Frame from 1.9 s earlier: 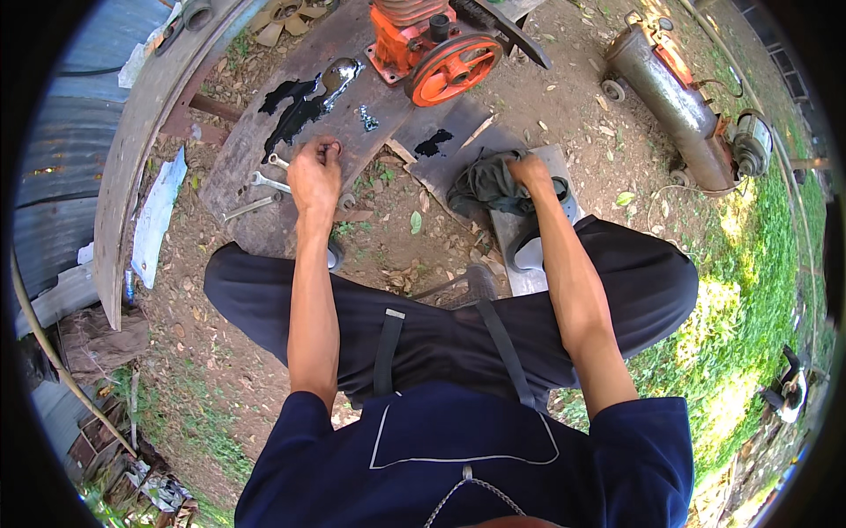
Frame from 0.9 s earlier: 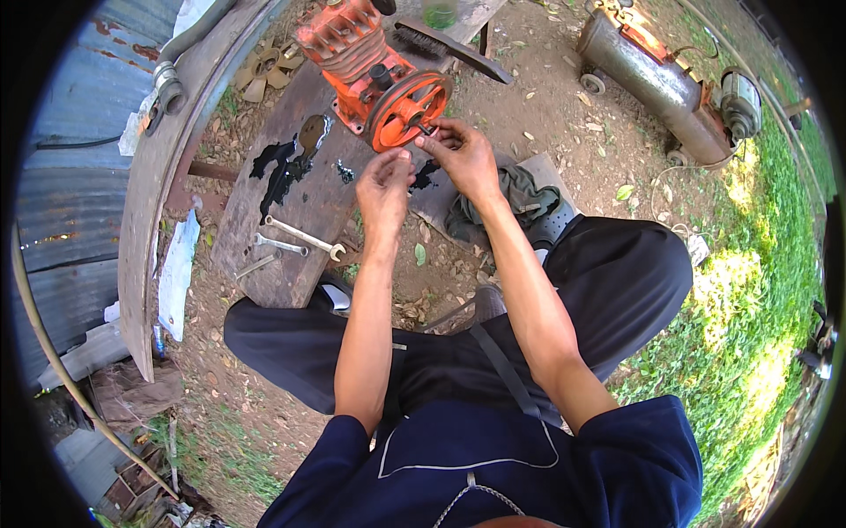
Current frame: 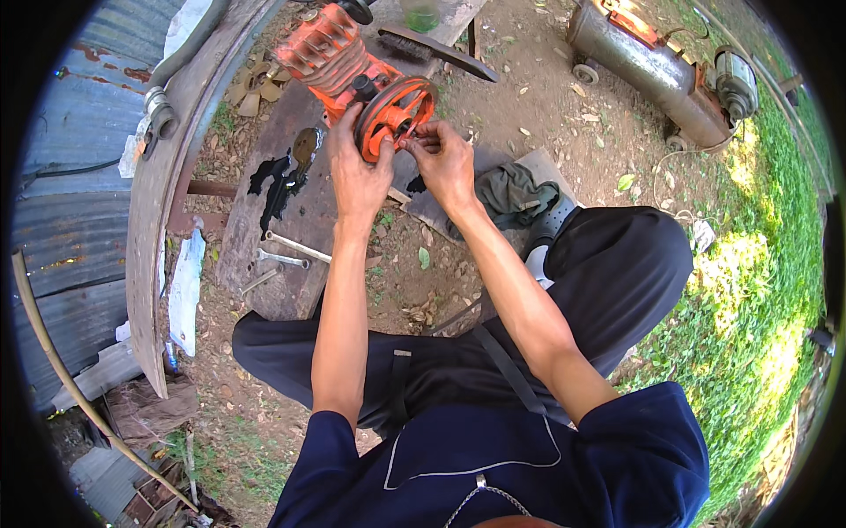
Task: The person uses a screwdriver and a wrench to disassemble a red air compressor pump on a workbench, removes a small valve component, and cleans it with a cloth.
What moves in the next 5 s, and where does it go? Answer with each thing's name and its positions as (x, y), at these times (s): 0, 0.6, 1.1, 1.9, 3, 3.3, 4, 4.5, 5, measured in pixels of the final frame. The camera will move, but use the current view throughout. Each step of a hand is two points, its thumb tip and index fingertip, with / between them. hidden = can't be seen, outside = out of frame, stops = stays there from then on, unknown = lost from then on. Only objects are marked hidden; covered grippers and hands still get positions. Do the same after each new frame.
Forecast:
left hand: (387, 138)/(358, 109) (375, 139)/(365, 119) stops
right hand: (406, 142)/(421, 132) (417, 138)/(423, 130) (418, 129)/(427, 130) stops

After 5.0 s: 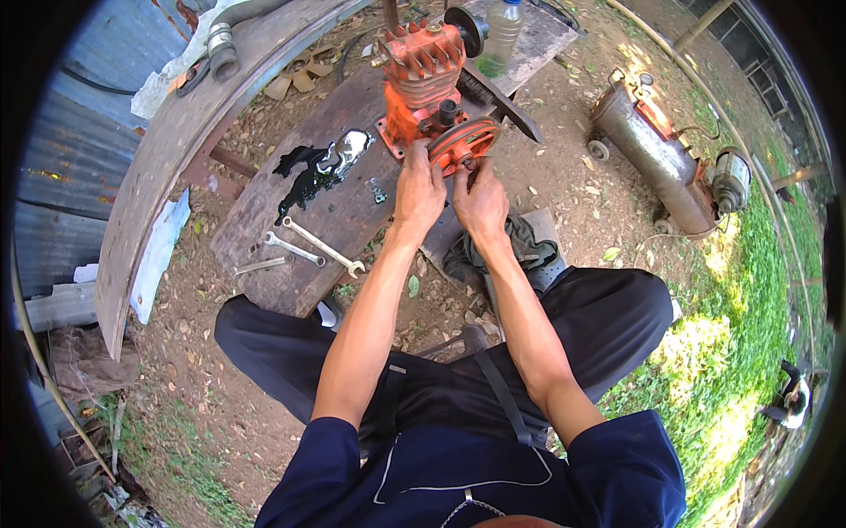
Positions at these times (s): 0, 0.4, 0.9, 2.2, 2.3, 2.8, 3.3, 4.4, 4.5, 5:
left hand: (436, 161)/(430, 142) (437, 161)/(430, 143) (436, 161)/(430, 143) (436, 161)/(429, 142) (437, 160)/(430, 142) (346, 226)/(345, 221) (288, 227)/(301, 232) (302, 248)/(300, 269) (281, 255)/(278, 272) (266, 268)/(242, 282)
right hand: (467, 165)/(473, 168) (468, 165)/(474, 168) (467, 165)/(472, 166) (496, 149)/(489, 164) (517, 134)/(507, 152) (363, 226)/(375, 219) (369, 251)/(370, 245) (377, 241)/(383, 238) (369, 249)/(374, 247) (360, 258)/(368, 245)

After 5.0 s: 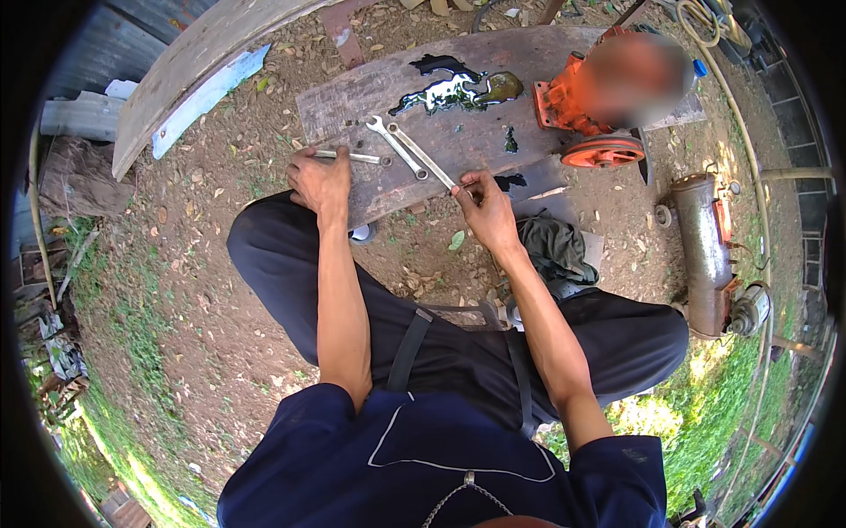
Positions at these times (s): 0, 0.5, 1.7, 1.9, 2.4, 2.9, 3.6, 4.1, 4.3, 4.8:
bolt with orange washer: (604, 160) (604, 160) (604, 160) (604, 160) (600, 161) (587, 160) stops
slim combination wrench: (348, 156) (337, 164) (625, 180) (623, 172) (618, 165) (602, 168) (592, 173) (579, 173) stops
orange pulley wheel: (603, 152) (603, 152) (603, 152) (600, 150) (600, 150) (601, 151) (620, 152) stops
left hand: (344, 150)/(307, 153) (319, 151)/(291, 154) (578, 166)/(579, 170) (577, 155)/(581, 162) (577, 155)/(581, 163) (577, 156)/(577, 164) (601, 147)/(590, 129) (613, 146)/(600, 132) (616, 148)/(600, 135) (620, 147)/(600, 130)
right hand: (456, 189)/(467, 182) (465, 180)/(477, 174) (630, 189)/(632, 185) (626, 178)/(628, 172) (617, 170)/(621, 160) (596, 172)/(596, 165) (579, 166)/(588, 177) (571, 169)/(569, 181) (567, 169)/(562, 180) (571, 176)/(565, 191)

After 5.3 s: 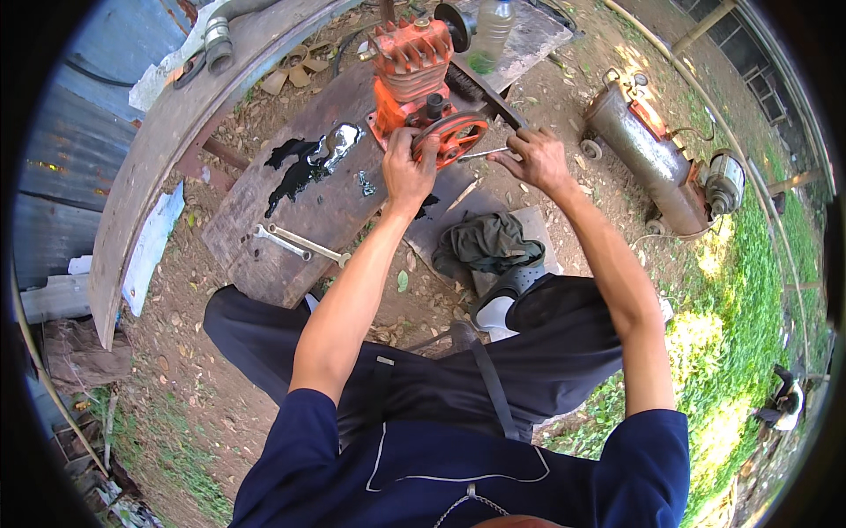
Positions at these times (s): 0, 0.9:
right hand: (493, 158)/(516, 152) (495, 140)/(509, 122)

